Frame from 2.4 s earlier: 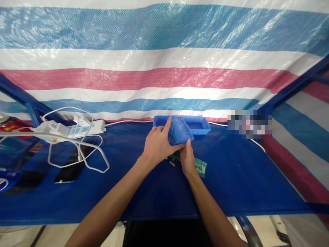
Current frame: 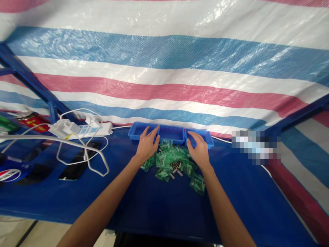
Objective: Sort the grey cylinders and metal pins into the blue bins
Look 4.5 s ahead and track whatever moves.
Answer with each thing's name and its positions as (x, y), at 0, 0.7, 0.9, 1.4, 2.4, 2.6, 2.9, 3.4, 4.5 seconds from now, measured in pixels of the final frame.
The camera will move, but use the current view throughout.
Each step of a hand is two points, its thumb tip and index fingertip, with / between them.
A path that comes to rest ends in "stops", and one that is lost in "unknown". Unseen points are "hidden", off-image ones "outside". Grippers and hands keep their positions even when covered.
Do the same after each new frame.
small green plastic packet: hidden hidden hidden hidden (168, 144) (166, 142) (168, 138) (173, 144) (166, 146)
left hand: (159, 137)/(160, 128) (168, 158)/(172, 147) (168, 156)/(173, 147) (155, 147)/(159, 145) (162, 152)/(166, 147) (161, 151)/(164, 145) (160, 149)/(164, 141) (166, 153)/(169, 150) (164, 148)/(162, 151)
right hand: (190, 140)/(188, 133) (187, 159)/(187, 152) (188, 152)/(184, 152) (188, 145)/(186, 154) (191, 148)/(189, 156) (190, 148)/(189, 156) (186, 148)/(185, 149) (177, 150)/(178, 150) (174, 151)/(175, 149)

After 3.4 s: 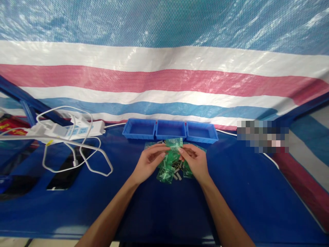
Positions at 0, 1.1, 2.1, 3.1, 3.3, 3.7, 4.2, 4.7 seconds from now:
small green plastic packet: (174, 143) (166, 147) (137, 133) (137, 133) (137, 133) (137, 133) (137, 133) hidden
small green plastic packet: hidden hidden hidden (171, 152) (169, 152) (154, 138) (139, 134) hidden
small green plastic packet: hidden hidden hidden hidden hidden hidden (198, 153) (185, 151)
left hand: (166, 154)/(170, 150) (163, 149)/(162, 152) (154, 147)/(157, 145) (165, 156)/(164, 154) (165, 156)/(163, 162) (151, 143)/(153, 148) (159, 146)/(163, 146) (167, 155)/(169, 153)
right hand: (178, 149)/(180, 149) (176, 152)/(176, 148) (183, 157)/(177, 144) (179, 151)/(181, 147) (177, 153)/(180, 148) (192, 146)/(190, 145) (199, 157)/(196, 146) (192, 151)/(193, 143)

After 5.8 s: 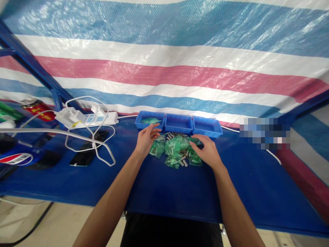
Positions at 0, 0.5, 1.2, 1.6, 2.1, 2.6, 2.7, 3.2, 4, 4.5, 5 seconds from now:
small green plastic packet: hidden (194, 144) (181, 141) (170, 127) (149, 120) hidden hidden hidden hidden hidden hidden
small green plastic packet: hidden hidden hidden hidden hidden (176, 142) (176, 140) (179, 139) (153, 120) hidden hidden
small green plastic packet: (173, 161) (173, 161) (173, 161) (173, 161) (173, 161) (173, 161) (173, 161) (173, 161) (171, 163) (176, 154) (179, 144)
left hand: (156, 124)/(160, 127) (167, 131)/(170, 134) (180, 147)/(178, 152) (169, 132)/(168, 139) (165, 132)/(167, 133) (175, 147)/(175, 138) (177, 148)/(175, 136) (176, 145)/(175, 148) (171, 168)/(171, 156) (175, 154)/(174, 152) (178, 149)/(175, 151)
right hand: (192, 142)/(191, 138) (197, 143)/(193, 137) (184, 143)/(186, 136) (196, 136)/(195, 134) (184, 143)/(185, 141) (181, 146)/(182, 143) (180, 146)/(181, 143) (185, 142)/(184, 141) (193, 138)/(190, 137) (188, 141)/(186, 140) (182, 146)/(182, 146)

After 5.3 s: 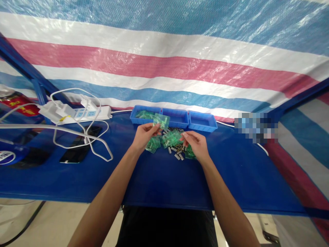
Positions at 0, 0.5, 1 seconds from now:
small green plastic packet: (161, 121) (148, 116) hidden
small green plastic packet: hidden (191, 149) (186, 133)
left hand: (160, 125)/(159, 130) (166, 128)/(168, 129) (172, 134)/(173, 135)
right hand: (184, 135)/(181, 136) (188, 142)/(194, 133) (190, 134)/(192, 130)

